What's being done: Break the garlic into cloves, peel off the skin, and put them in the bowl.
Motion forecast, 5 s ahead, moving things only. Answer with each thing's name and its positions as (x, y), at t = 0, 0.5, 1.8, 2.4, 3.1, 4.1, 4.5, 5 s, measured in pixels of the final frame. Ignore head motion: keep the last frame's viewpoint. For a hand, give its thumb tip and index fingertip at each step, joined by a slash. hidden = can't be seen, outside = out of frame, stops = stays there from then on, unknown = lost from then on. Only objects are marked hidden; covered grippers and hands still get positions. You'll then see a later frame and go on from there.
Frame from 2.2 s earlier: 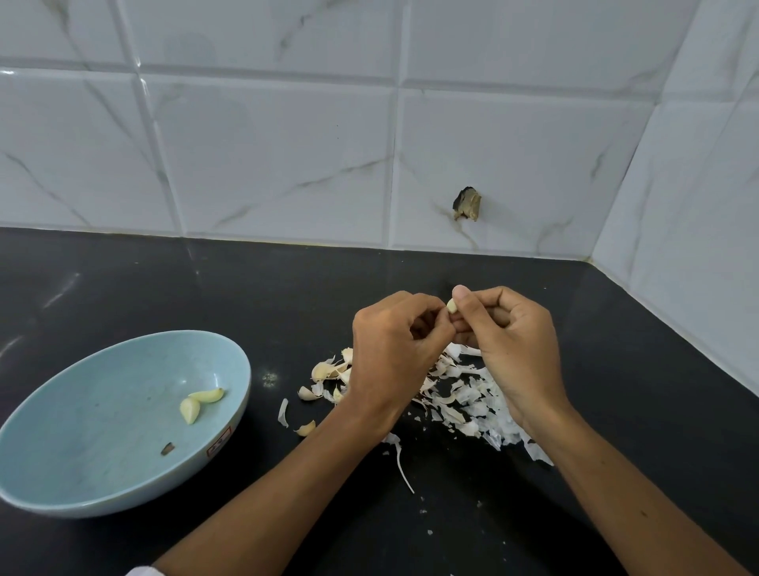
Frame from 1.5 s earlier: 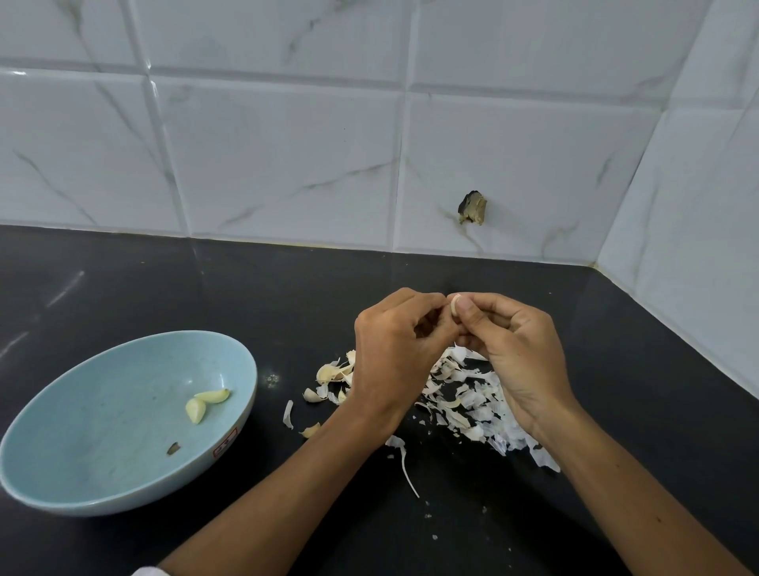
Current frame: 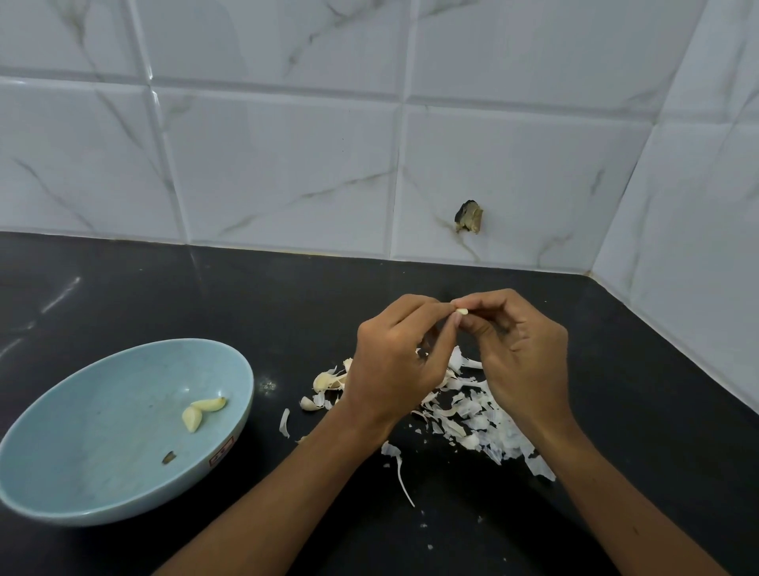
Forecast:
small pale peeled garlic clove: (461, 311) (457, 318) (457, 315) (455, 308) (484, 299) (458, 314) (457, 312) (481, 310)
left hand: (445, 312)/(446, 308) (445, 315)/(442, 320) (442, 311)/(441, 313) (434, 304)/(434, 308) (469, 355)/(461, 359) (446, 315)/(447, 313) (431, 313)/(438, 323) (447, 356)/(457, 322)
right hand: (459, 314)/(457, 304) (459, 323)/(453, 314) (455, 322)/(452, 311) (456, 311)/(455, 301) (484, 300)/(483, 294) (457, 317)/(456, 307) (461, 313)/(453, 305) (482, 310)/(476, 303)

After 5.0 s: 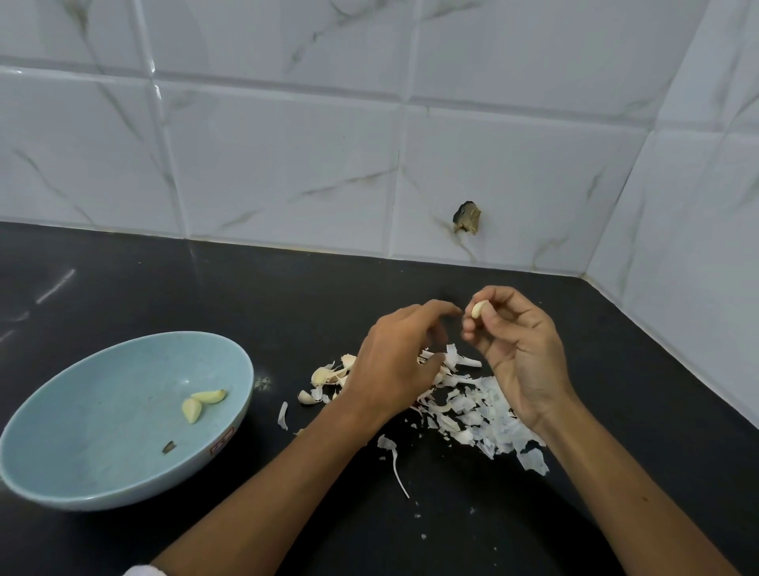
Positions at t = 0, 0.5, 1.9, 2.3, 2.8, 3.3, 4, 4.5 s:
small pale peeled garlic clove: (478, 309) (425, 332) (189, 398) stops
garlic clove with papery skin: (307, 398) (307, 398) (307, 398) (307, 398) (309, 398) (411, 333) (414, 374) hidden
left hand: (443, 353)/(454, 321) (335, 286)/(355, 295) (241, 324)/(249, 319) (312, 312)/(323, 309) (318, 314)/(328, 310) (404, 339)/(405, 332) (411, 356)/(408, 368) (402, 338)/(402, 357)
right hand: (479, 309)/(473, 302) (431, 332)/(429, 323) (311, 345)/(302, 341) (335, 357)/(324, 347) (300, 397)/(300, 394) (417, 328)/(413, 331) (417, 385)/(427, 391) (436, 443)/(428, 451)

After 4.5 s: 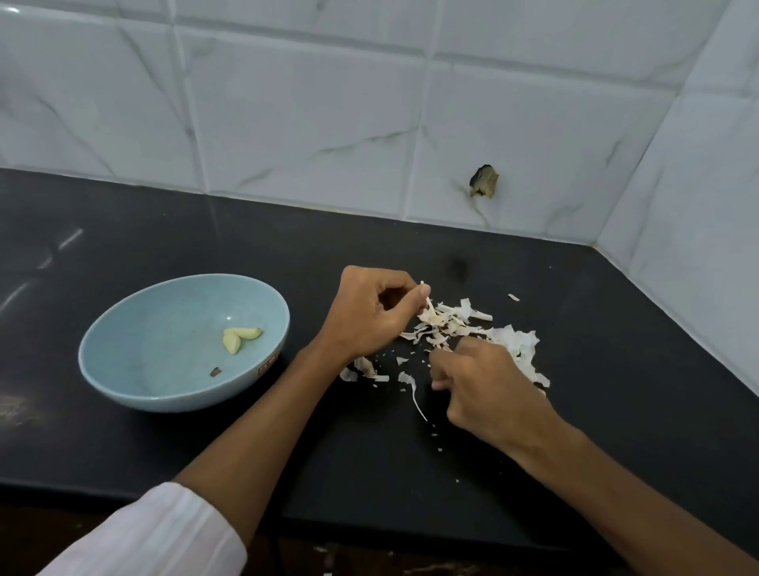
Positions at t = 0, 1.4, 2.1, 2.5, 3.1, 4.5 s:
garlic clove with papery skin: hidden (430, 375) (431, 363) hidden hidden (445, 289)
left hand: (423, 286)/(422, 303) (428, 288)/(414, 307) (411, 255)/(432, 272) (388, 241)/(432, 272) (391, 240)/(427, 261) (434, 284)/(442, 281)
right hand: (450, 380)/(442, 385) (433, 379)/(438, 380) (434, 372)/(430, 366) (449, 363)/(442, 367) (465, 376)/(449, 376) (449, 280)/(456, 269)

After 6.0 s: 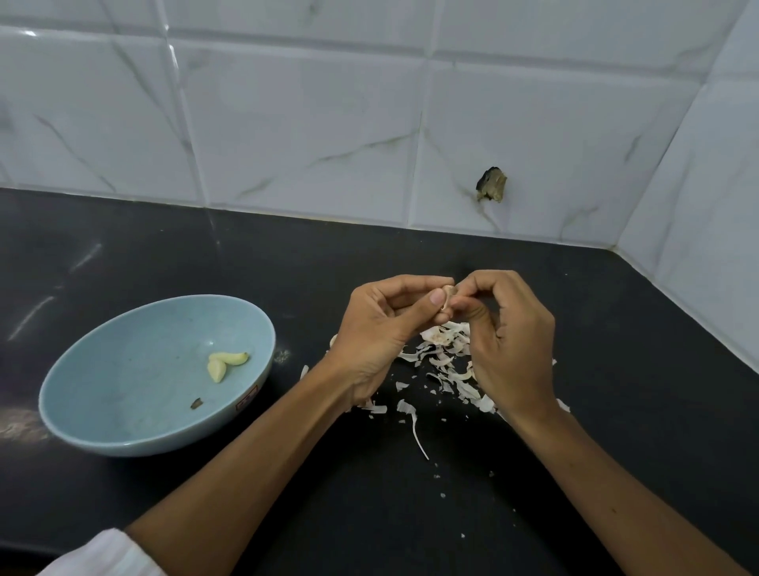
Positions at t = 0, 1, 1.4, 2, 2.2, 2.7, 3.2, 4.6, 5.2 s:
garlic clove with papery skin: (447, 296) (453, 315) (456, 315) (438, 289) (439, 291) (444, 294) (433, 305) hidden hidden
left hand: (440, 300)/(446, 285) (448, 309)/(450, 299) (448, 311)/(450, 301) (436, 293)/(438, 279) (439, 297)/(437, 279) (434, 299)/(441, 289) (436, 295)/(429, 298) (434, 301)/(432, 312) (424, 304)/(423, 304)
right hand: (459, 289)/(460, 295) (472, 291)/(461, 299) (474, 305)/(464, 304) (486, 309)/(469, 307) (468, 290)/(478, 290) (457, 294)/(452, 282) (437, 307)/(441, 303) (458, 310)/(442, 311) (434, 307)/(431, 303)

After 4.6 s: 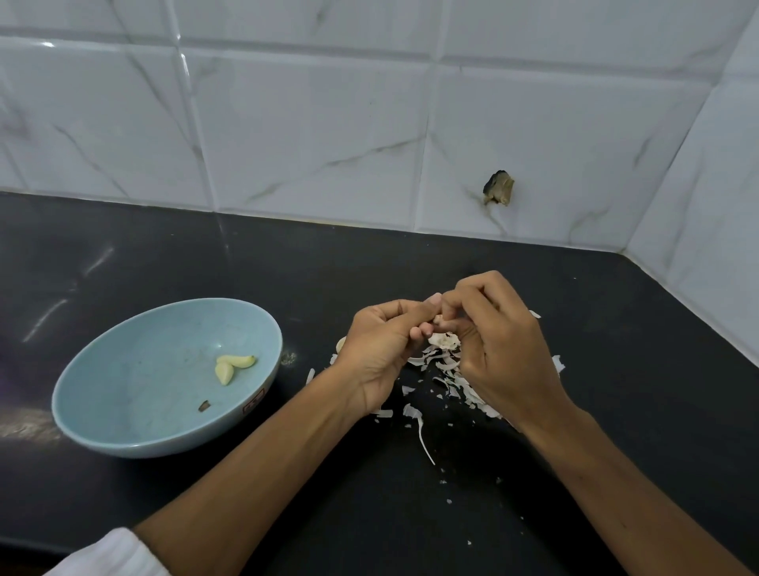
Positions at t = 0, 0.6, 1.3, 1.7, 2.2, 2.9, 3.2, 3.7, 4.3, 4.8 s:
garlic clove with papery skin: hidden hidden (464, 297) (455, 303) (444, 300) (436, 291) (418, 277) (442, 287) (457, 294) (463, 305)
left hand: (440, 305)/(438, 316) (431, 309)/(430, 308) (458, 309)/(471, 288) (445, 303)/(452, 299) (450, 308)/(457, 275) (437, 295)/(444, 283) (420, 277)/(418, 259) (440, 296)/(446, 281) (445, 302)/(457, 284) (452, 312)/(464, 293)
right hand: (464, 315)/(448, 315) (441, 311)/(437, 308) (468, 286)/(468, 292) (464, 294)/(460, 307) (453, 302)/(452, 308) (460, 301)/(457, 309) (460, 306)/(460, 311) (465, 293)/(471, 282) (461, 292)/(470, 290) (471, 304)/(472, 305)

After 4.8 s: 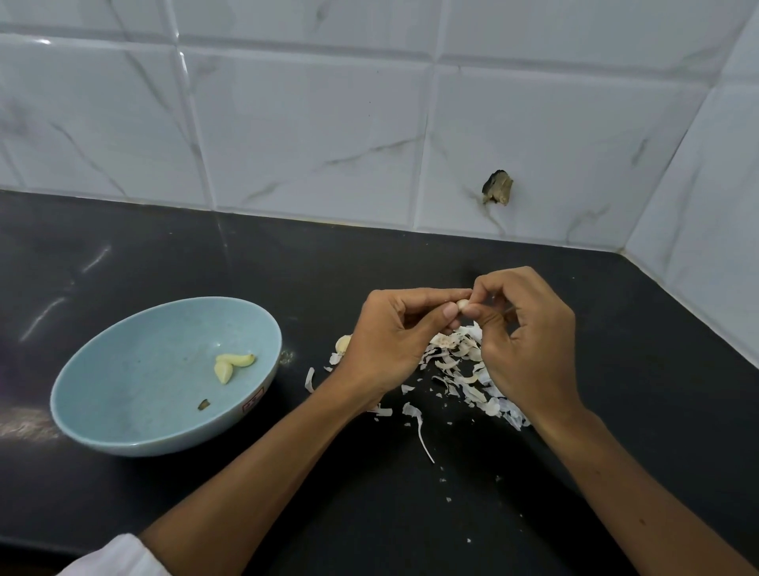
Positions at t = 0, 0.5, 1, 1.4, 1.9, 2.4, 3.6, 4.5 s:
garlic clove with papery skin: (463, 304) (464, 300) (442, 281) (450, 290) (457, 297) (461, 299) (463, 300) (438, 292)
left hand: (451, 311)/(463, 292) (454, 309)/(462, 290) (444, 290)/(442, 271) (445, 300)/(452, 284) (449, 306)/(456, 291) (451, 307)/(458, 291) (454, 308)/(460, 291) (433, 292)/(444, 284)
right hand: (470, 303)/(471, 304) (479, 297)/(473, 304) (486, 296)/(478, 300) (457, 295)/(458, 281) (466, 295)/(467, 293) (472, 294)/(472, 297) (488, 298)/(471, 300) (493, 307)/(480, 301)

